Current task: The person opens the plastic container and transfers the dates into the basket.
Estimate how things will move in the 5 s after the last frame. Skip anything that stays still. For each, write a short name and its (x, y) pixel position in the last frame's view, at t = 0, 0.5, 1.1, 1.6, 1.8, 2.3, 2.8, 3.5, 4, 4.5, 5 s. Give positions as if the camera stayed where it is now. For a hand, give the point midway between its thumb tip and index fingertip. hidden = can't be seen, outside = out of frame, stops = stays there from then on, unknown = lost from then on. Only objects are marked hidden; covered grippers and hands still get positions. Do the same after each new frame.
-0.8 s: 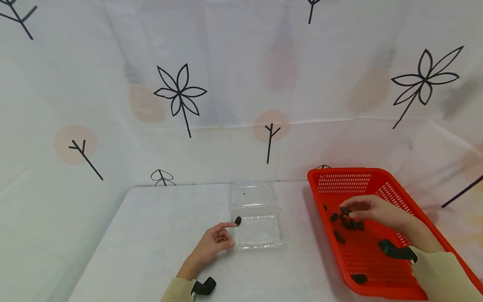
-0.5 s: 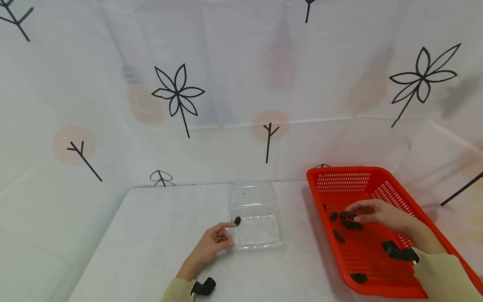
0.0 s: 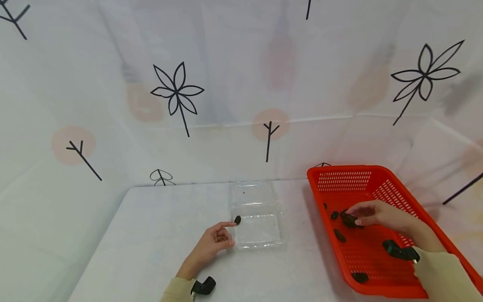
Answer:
dark date: (238, 220) (238, 220) (238, 220) (238, 220) (238, 220) (238, 220) (238, 221) (239, 233) (239, 241) stops
right hand: (359, 219) (360, 218) (352, 208) (314, 201) (295, 203) (261, 212) (248, 223) (246, 232) (246, 242) stops

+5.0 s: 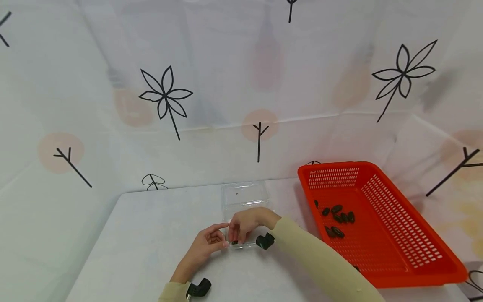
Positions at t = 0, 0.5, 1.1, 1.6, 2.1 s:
dark date: (235, 242) (239, 231) (255, 215) (293, 207) (334, 211)
right hand: (242, 244) (245, 233) (260, 216) (300, 207) (341, 210)

